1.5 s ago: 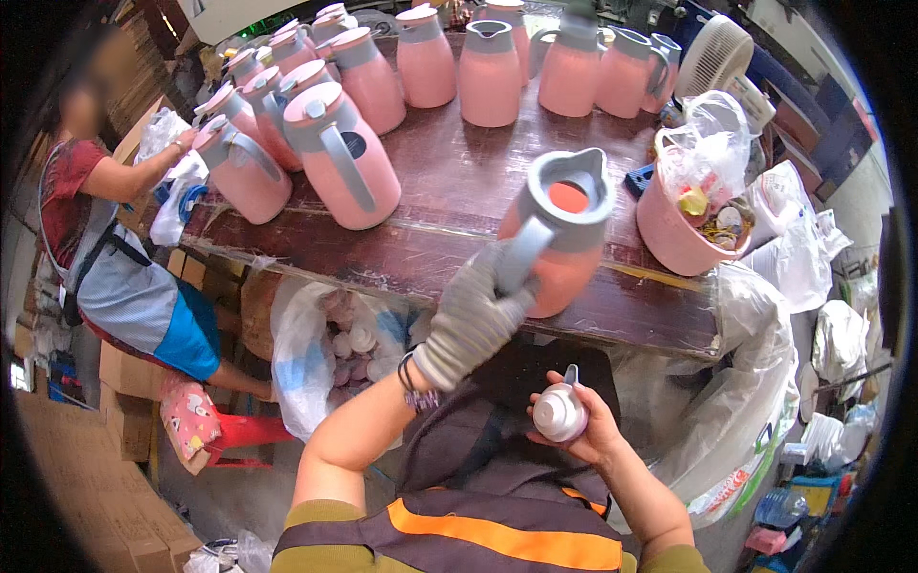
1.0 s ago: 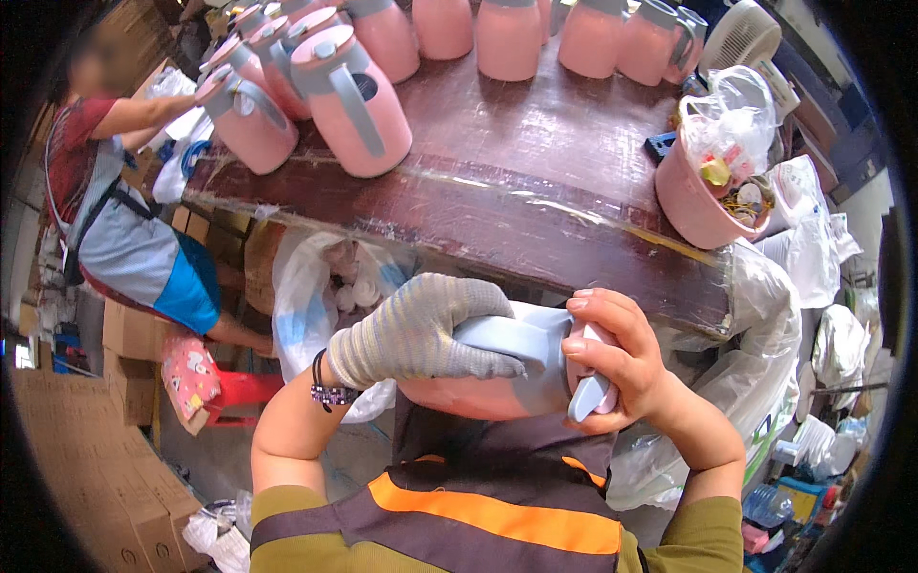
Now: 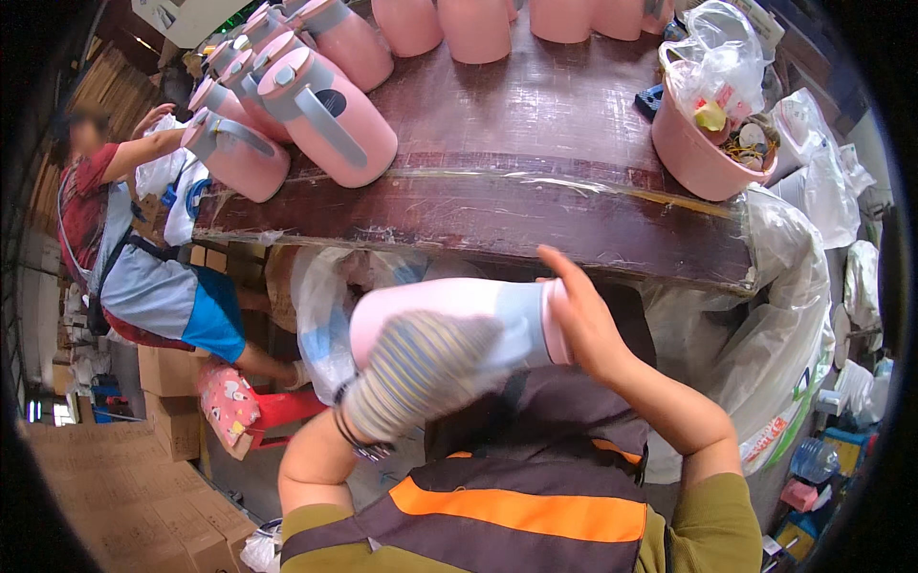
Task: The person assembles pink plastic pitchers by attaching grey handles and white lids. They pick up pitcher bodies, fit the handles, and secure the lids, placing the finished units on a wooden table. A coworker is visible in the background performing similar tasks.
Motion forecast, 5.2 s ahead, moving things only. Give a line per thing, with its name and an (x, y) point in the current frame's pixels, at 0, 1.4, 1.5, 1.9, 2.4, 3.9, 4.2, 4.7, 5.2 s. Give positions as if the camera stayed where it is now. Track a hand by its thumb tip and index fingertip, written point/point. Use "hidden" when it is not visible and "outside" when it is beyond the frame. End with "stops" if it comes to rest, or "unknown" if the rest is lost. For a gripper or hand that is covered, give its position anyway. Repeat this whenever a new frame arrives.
pink pitcher with grey handle: (452, 327) (557, 232) (550, 164) (562, 142) (520, 161) (520, 167) stops
pink and white pitcher lid: (556, 322) (501, 146) (483, 98) (510, 104) (526, 106) (530, 112) (526, 99) stops
round tag with gold string: hidden hidden (754, 140) (766, 124) (582, 226) (597, 248) (590, 230) (597, 239) (548, 261)
left hand: (499, 366)/(497, 322) (452, 319)/(452, 291) (468, 268)/(465, 247) (514, 205)/(537, 204) (541, 245)/(543, 213) (542, 256)/(544, 230) (509, 252)/(510, 246) (497, 262)/(521, 196) (543, 286)/(547, 239)
right hand: (550, 296)/(551, 254) (717, 167)/(711, 168) (757, 138)/(755, 137) (782, 133)/(780, 127) (578, 235)/(574, 219) (606, 234)/(588, 238) (604, 211)/(590, 210) (619, 210)/(601, 195) (552, 301)/(561, 278)

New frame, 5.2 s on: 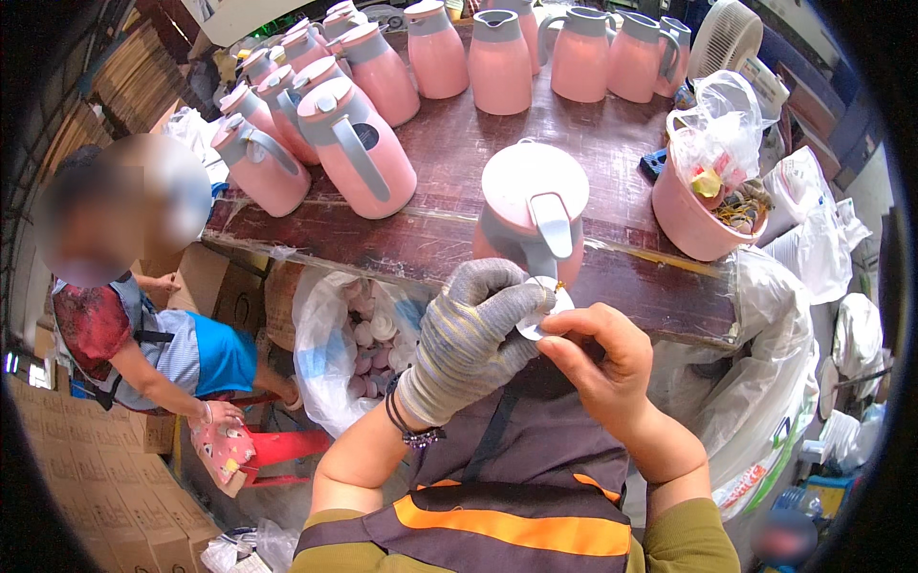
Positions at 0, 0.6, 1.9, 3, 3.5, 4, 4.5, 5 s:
pink pitcher with grey handle: (531, 226) (522, 250) (415, 157) stops
round tag with gold string: (545, 308) (407, 225) (404, 133) stops
large clear plastic bag of grey discs: (739, 387) (739, 387) (739, 387) (769, 455) (781, 452) (782, 452) (766, 428) (775, 389)
grey plastic base disc: hidden hidden (601, 436) (659, 407) (692, 413) hidden hidden hidden
left hand: (540, 330)/(547, 289) (405, 224)/(403, 203) (462, 256)/(460, 234) (629, 429)/(645, 403) (684, 425)/(698, 410) (757, 430)/(767, 420) (695, 419)/(698, 410) (697, 356)/(734, 334)
right hand: (547, 343)/(556, 323) (565, 309)/(560, 312) (590, 458)/(593, 459) (750, 500)/(751, 491) unknown

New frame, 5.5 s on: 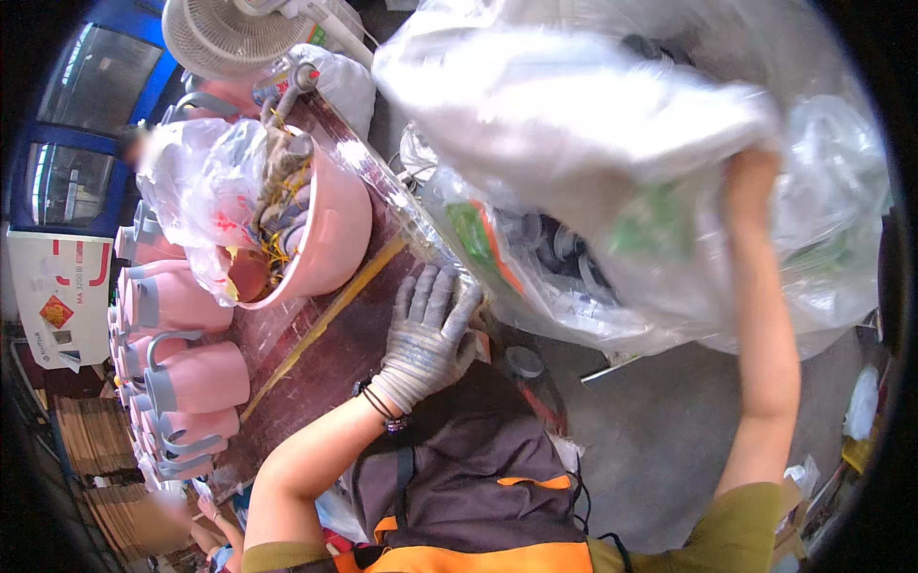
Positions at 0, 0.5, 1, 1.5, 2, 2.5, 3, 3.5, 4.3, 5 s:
large clear plastic bag of grey discs: (645, 158) (486, 175) (486, 175) (486, 175) (486, 175) (655, 180) (639, 186) (698, 135) (652, 194) (604, 229)
grey plastic base disc: (525, 362) hidden hidden hidden (524, 380) (655, 161) hidden hidden hidden hidden
left hand: (469, 340)/(474, 287) (466, 334)/(474, 298) (469, 352)/(480, 313) (468, 342)/(483, 313) (474, 337)/(479, 287) (549, 320)/(551, 310) (532, 361)/(537, 353) (619, 283)/(606, 229) (623, 259)/(611, 240) (444, 273)/(435, 253)
right hand: (726, 137)/(728, 117) (515, 409)/(510, 399) (641, 242)/(643, 238) (630, 256)/(634, 250) (524, 391)/(525, 369) (686, 248)/(743, 206) (590, 308)/(605, 291) (777, 175)/(776, 147) (619, 358)/(631, 345) (730, 369)/(746, 353)

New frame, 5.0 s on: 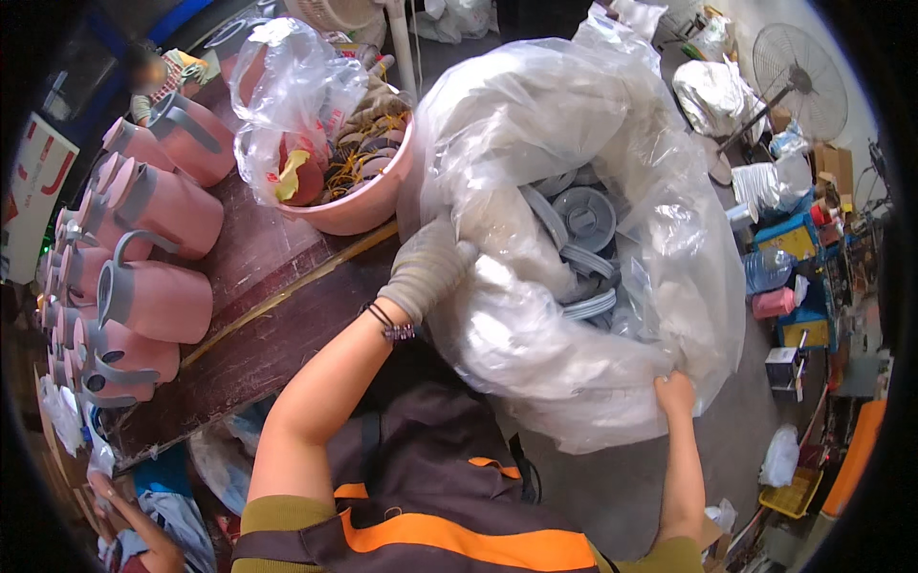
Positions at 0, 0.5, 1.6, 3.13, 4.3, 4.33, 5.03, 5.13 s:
pink pitcher with grey handle: (158, 301) (158, 301) (266, 430) (309, 389) (286, 398) (286, 395) (260, 387) (273, 379)
large clear plastic bag of grey discs: (574, 244) (570, 237) (573, 265) (554, 275) stops
grey plastic base disc: hidden hidden hidden (550, 299) (341, 347) (357, 334) (310, 360) (341, 334)
left hand: (465, 239)/(453, 227) (522, 290)/(517, 254) (166, 450)/(179, 416) (213, 409)/(234, 387) (213, 444)/(229, 433) (207, 451)/(225, 441) (225, 457)/(209, 413) (239, 452)/(210, 428)
right hand: (658, 373)/(670, 365) (532, 383)/(534, 367) (522, 281)/(533, 251) (549, 321)/(564, 304) (368, 399)/(345, 379) (378, 354)/(352, 354) (332, 421)/(322, 372) (353, 361)/(333, 348)

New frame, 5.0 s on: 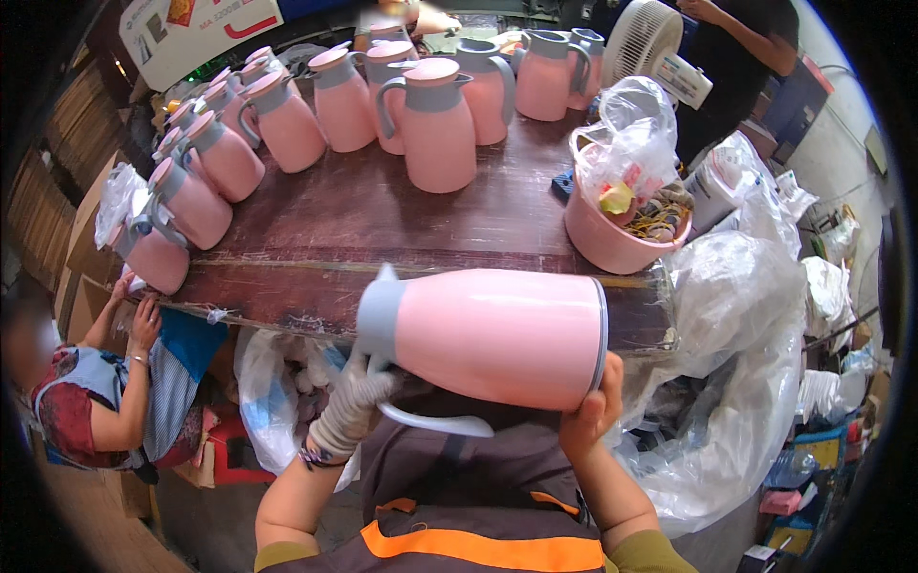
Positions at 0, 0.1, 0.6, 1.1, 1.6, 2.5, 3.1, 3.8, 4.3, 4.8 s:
pink pitcher with grey handle: (485, 337) (487, 337) (487, 400) (481, 397) (493, 409) (466, 391) (465, 389) (445, 388) (460, 407) (444, 425)
pink and white pitcher lid: hidden hidden hidden hidden hidden hidden hidden (521, 352) (540, 357) (510, 412)
left hand: (399, 379)/(394, 325) (391, 381)/(383, 339) (391, 388)/(385, 357) (457, 398)/(461, 392) (335, 389)/(331, 388) (335, 381)/(329, 371) (348, 399)/(343, 388) (428, 392)/(423, 352) (460, 468)/(462, 459) (471, 466)/(470, 461)
right hand: (596, 395)/(587, 354) (610, 359)/(578, 342) (530, 386)/(503, 392) (493, 420)/(509, 372) (525, 393)/(540, 382) (487, 398)/(504, 375) (491, 404)/(506, 378) (524, 378)/(519, 298) (535, 387)/(532, 313) (510, 447)/(488, 402)

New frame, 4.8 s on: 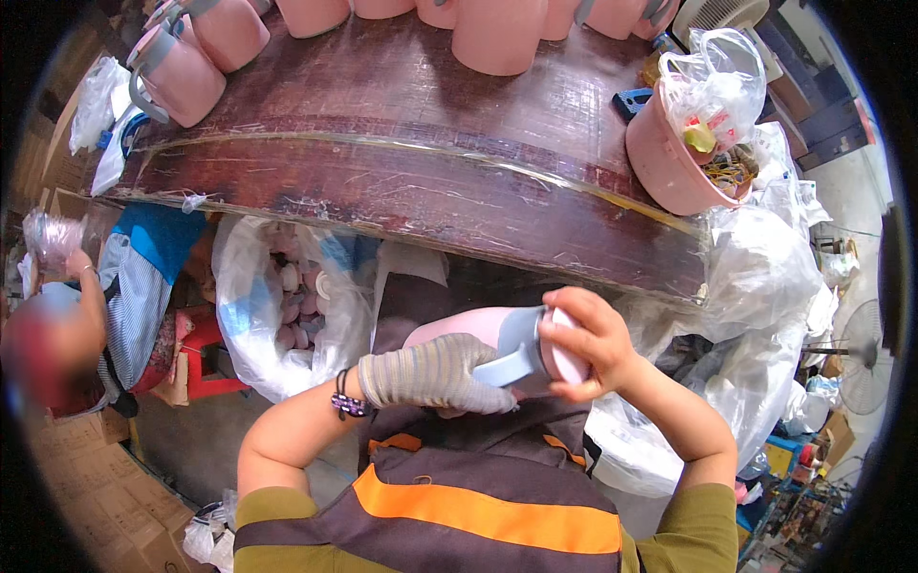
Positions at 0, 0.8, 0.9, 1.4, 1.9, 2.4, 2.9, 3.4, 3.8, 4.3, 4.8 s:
pink pitcher with grey handle: (480, 351) (480, 349) (472, 350) (485, 339) (453, 371) (505, 295) (548, 150) (546, 142) (529, 147) (532, 153) (557, 174)
pink and white pitcher lid: (565, 345) (567, 334) (569, 326) (577, 310) (525, 357) (551, 246) (546, 88) (541, 76) (539, 81) (563, 92) (586, 104)
round tag with gold string: hidden hidden hidden hidden hidden hidden hidden (734, 163) (740, 148) (600, 235) (630, 234)
left hand: (508, 405)/(499, 396) (506, 374)/(501, 347) (526, 404)/(518, 369) (547, 396)/(544, 356) (462, 346)/(459, 330) (481, 450)/(486, 420) (561, 226)/(556, 210) (526, 235)/(521, 206) (496, 227)/(504, 217) (538, 251)/(549, 210) (492, 232)/(536, 199)
right hand: (553, 385)/(541, 329) (547, 356)/(551, 301) (553, 335)/(563, 286) (577, 286)/(566, 266) (532, 429)/(497, 350) (668, 230)/(666, 212) (727, 186)/(732, 167) (751, 172)/(751, 165) (750, 168)/(743, 158) (604, 233)/(584, 230) (627, 237)/(613, 220)

